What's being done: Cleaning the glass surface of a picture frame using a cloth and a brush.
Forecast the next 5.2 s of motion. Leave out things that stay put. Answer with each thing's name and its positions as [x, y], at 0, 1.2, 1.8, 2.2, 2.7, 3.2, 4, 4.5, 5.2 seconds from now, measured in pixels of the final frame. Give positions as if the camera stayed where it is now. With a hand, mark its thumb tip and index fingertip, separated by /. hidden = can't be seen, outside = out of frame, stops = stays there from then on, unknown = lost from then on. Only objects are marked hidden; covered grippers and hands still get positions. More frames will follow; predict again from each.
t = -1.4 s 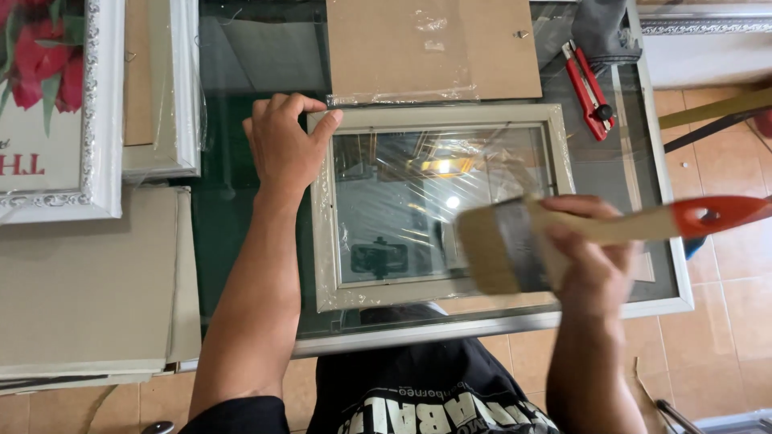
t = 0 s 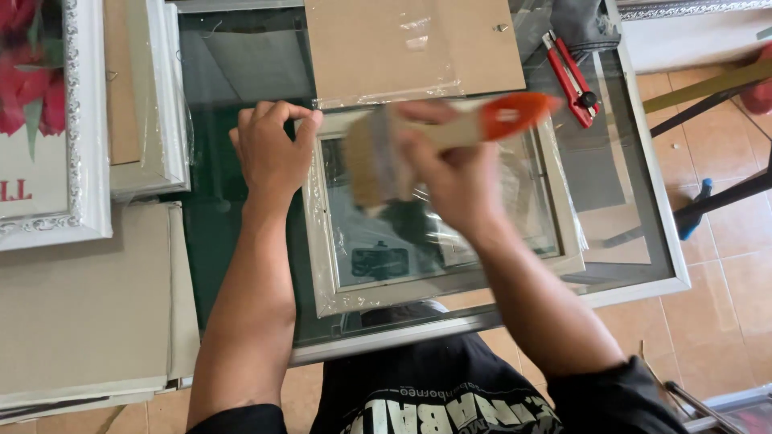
wide paintbrush with orange-tipped handle: [434, 139] [525, 135] [478, 269] [391, 248] [391, 206] [382, 191] [247, 161] [500, 162] [476, 204]
left hand: [320, 119]/[309, 122] [326, 119]/[311, 122] [329, 117]/[314, 123] [310, 112]/[303, 122] [407, 197]/[407, 178] [400, 195]/[388, 178] [282, 167]/[279, 159] [533, 173]/[528, 168] [500, 216]/[499, 213]
right hand: [417, 142]/[413, 112] [516, 161]/[504, 135] [470, 271]/[435, 273] [396, 271]/[354, 264] [408, 178]/[429, 152] [550, 145]/[544, 111] [552, 157]/[546, 109] [553, 149]/[547, 106] [542, 151]/[543, 109]

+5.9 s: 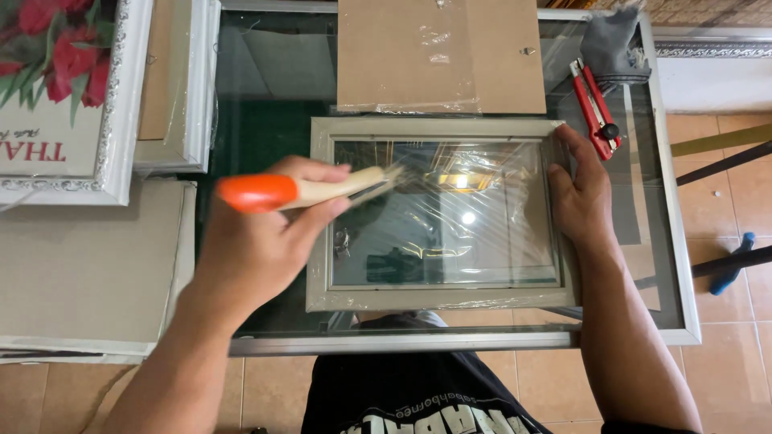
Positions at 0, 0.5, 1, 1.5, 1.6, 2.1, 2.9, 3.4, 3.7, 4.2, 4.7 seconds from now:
wide paintbrush with orange-tipped handle: [326, 188] [417, 315] [477, 266] [554, 187] [570, 251] [557, 207] [638, 203] stops
left hand: [340, 205]/[338, 179] [395, 315]/[408, 312] [472, 260]/[474, 259] [574, 187]/[581, 183] [574, 247]/[581, 243] [529, 192]/[519, 165] [341, 137]/[333, 120] stops
right hand: [558, 174]/[563, 132] [554, 176]/[562, 132] [553, 172]/[564, 128] [635, 153]/[574, 121] [641, 151]/[577, 118] [588, 240]/[598, 189] [555, 152]/[557, 123] [533, 152]/[533, 124] [533, 149]/[529, 122] [540, 147]/[535, 121] [541, 148]/[536, 120]

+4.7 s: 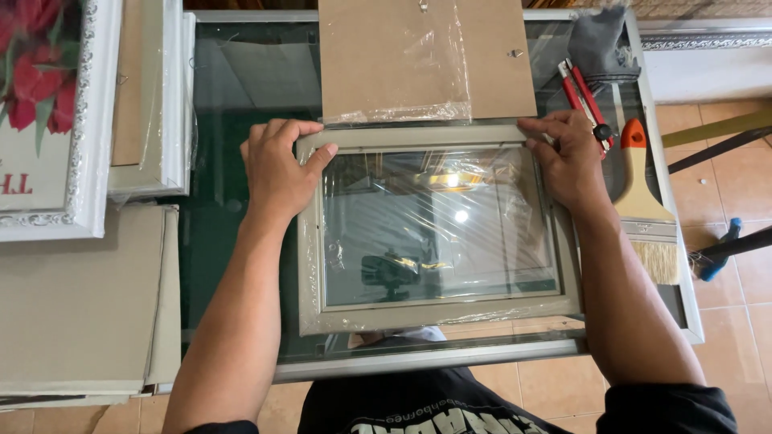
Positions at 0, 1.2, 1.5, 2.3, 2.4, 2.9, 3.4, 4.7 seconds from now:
grey cloth: [603, 47] [598, 38] [521, 165] [499, 157] [529, 155] [449, 181] [358, 166] [345, 167]
right hand: [528, 147]/[522, 120] [601, 50]/[592, 33] [525, 173]/[517, 149] [488, 180]/[481, 160] [515, 179]/[516, 160] [438, 208]/[427, 172] [367, 200]/[351, 171] [364, 189]/[343, 164]

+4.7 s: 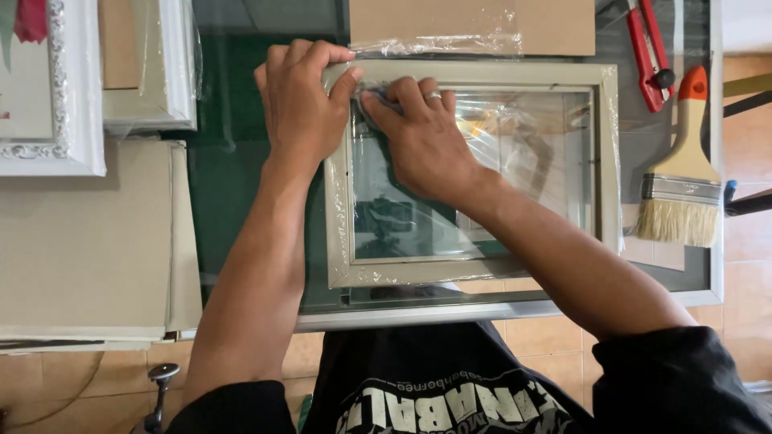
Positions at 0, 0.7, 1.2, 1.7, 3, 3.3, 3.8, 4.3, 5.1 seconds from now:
grey cloth: [376, 105] [536, 211] [486, 212] [351, 210] [364, 98] [383, 223] [586, 102] [545, 209] [383, 135]
right hand: [396, 134]/[374, 101] [540, 231]/[512, 231] [499, 215]/[485, 226] [375, 216]/[365, 204] [371, 124]/[354, 103] [397, 228]/[369, 219] [592, 123]/[596, 103] [547, 213]/[541, 208] [394, 164]/[383, 142]

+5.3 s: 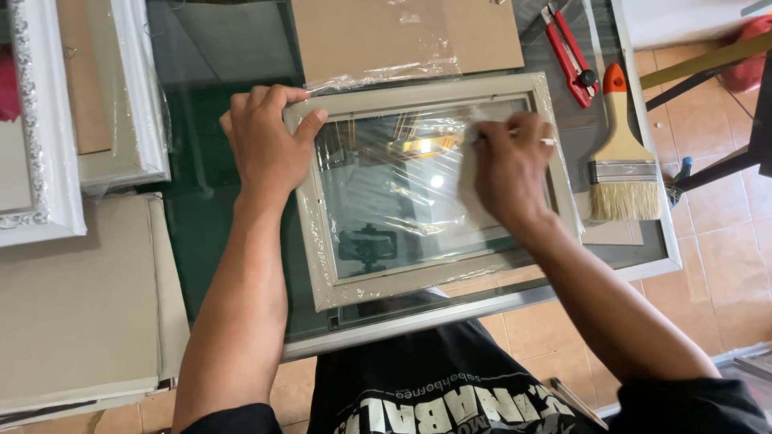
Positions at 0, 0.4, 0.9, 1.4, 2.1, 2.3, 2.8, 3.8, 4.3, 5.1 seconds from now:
grey cloth: [480, 133] [512, 139] [449, 126] [511, 117] [455, 180] [514, 167] [479, 118] [395, 187] [590, 15] [610, 17]
left hand: [324, 116]/[305, 100] [323, 115]/[307, 99] [324, 116]/[306, 99] [323, 115]/[307, 99] [314, 108]/[305, 100] [314, 105]/[304, 98] [324, 113]/[306, 100] [313, 107]/[298, 91] [310, 101]/[297, 91] [78, 209]/[52, 210]
right hand: [480, 142]/[478, 132] [520, 134]/[538, 108] [407, 170]/[426, 117] [484, 153]/[498, 112] [458, 216]/[435, 197] [489, 206]/[486, 170] [464, 150]/[464, 114] [415, 182]/[384, 152] [619, 5]/outside [534, 95]/[529, 70]

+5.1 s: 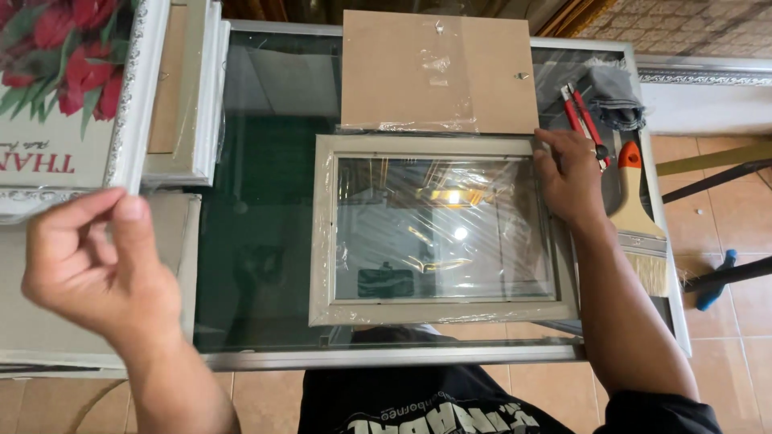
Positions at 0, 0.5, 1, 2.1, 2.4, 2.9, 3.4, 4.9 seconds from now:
left hand: [142, 195]/[125, 194] [335, 276]/[310, 238] [333, 275]/[306, 234] [335, 272]/[306, 231] [333, 271]/[308, 230] [363, 170]/[362, 161] [368, 157]/[364, 153] outside
right hand: [541, 156]/[538, 133] [531, 159]/[530, 138] [530, 159]/[531, 138] [530, 135]/[536, 121] [537, 164]/[530, 144] [516, 160]/[519, 143] [500, 163]/[499, 158] [550, 222]/[558, 222]

